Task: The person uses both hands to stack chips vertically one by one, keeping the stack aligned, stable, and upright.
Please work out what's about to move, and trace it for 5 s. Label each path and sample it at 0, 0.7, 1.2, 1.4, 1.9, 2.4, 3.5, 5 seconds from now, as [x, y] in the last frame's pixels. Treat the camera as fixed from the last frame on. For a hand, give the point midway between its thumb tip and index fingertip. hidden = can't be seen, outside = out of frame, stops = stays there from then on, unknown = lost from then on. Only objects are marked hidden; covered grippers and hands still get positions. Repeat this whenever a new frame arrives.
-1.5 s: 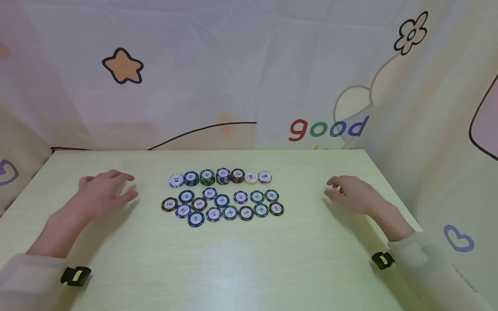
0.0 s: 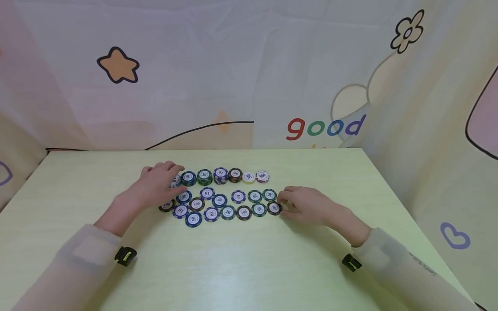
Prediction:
black poker chip: [274, 208] [274, 208] [274, 208] [274, 208] [274, 208] [275, 209] [276, 208] [243, 179]
left hand: [191, 177] [210, 173] [221, 170] [226, 169] [231, 174] stops
right hand: [278, 207] [272, 207] [271, 208] [271, 208] [271, 208] [271, 208] [273, 208] [244, 179]

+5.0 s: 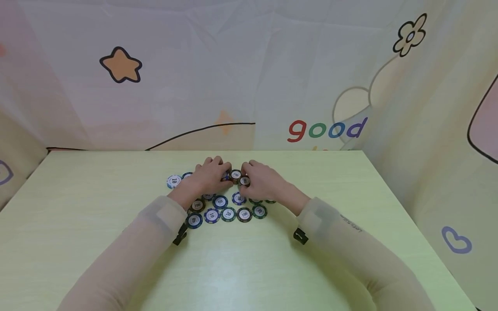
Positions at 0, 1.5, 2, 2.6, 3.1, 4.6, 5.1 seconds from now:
black poker chip: [244, 181] [237, 175] stops
left hand: [235, 176] [234, 177] [234, 176] [234, 176] [232, 174] [206, 178] [207, 178]
right hand: [245, 181] [243, 177] [241, 176] [246, 179] [258, 189] [270, 197] [271, 197]

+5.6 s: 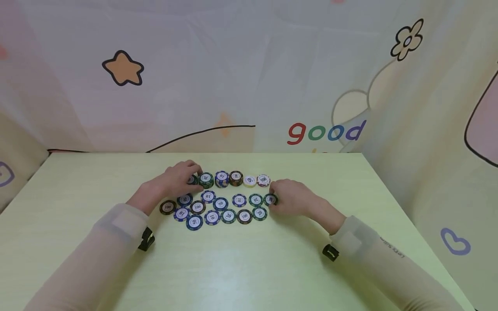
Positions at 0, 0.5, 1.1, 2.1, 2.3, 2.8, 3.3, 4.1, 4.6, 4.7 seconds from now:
green poker chip: [271, 200] [260, 192] [237, 190] [211, 185] [208, 183] [205, 180] stops
right hand: [271, 198] [261, 191] [239, 189] [216, 184] [214, 184] stops

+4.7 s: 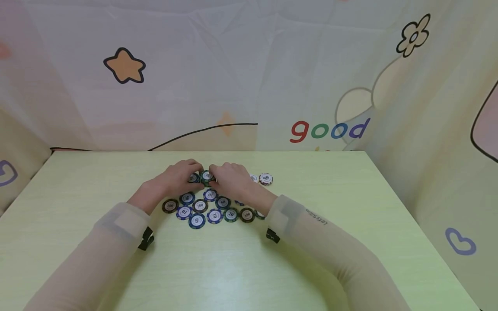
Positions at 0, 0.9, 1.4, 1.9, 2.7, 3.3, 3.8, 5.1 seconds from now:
green poker chip: [260, 214] [260, 214] [260, 214] [262, 211] [262, 211] [256, 205] [242, 200] [214, 184]
right hand: [216, 179] [244, 190] [260, 199] [263, 210] [264, 211] [256, 204] [244, 197] [219, 184]

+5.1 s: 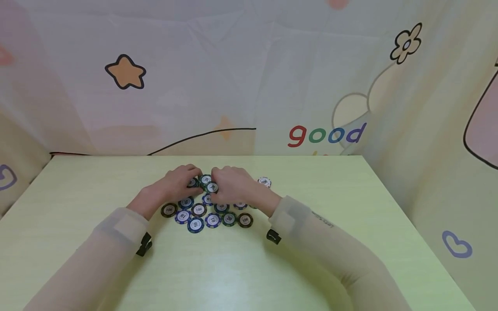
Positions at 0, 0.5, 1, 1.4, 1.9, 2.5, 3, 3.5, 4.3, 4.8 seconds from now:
green poker chip: [212, 187] [208, 185] [206, 181] stops
right hand: [217, 188] [214, 187] [212, 182] [215, 185] [213, 181] [220, 182] [243, 187] [254, 197] [257, 201] [253, 196]

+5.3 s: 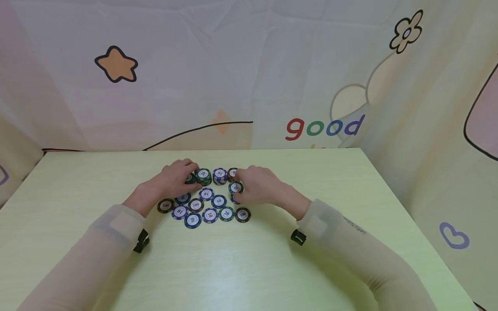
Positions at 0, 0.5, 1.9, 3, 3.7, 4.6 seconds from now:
green poker chip: [236, 187] [219, 185] [204, 174] stops
left hand: [205, 176] [205, 177] [205, 177] [204, 176] [205, 176] [215, 176]
right hand: [238, 188] [224, 186] [212, 176] [214, 173] [234, 180] [241, 196]

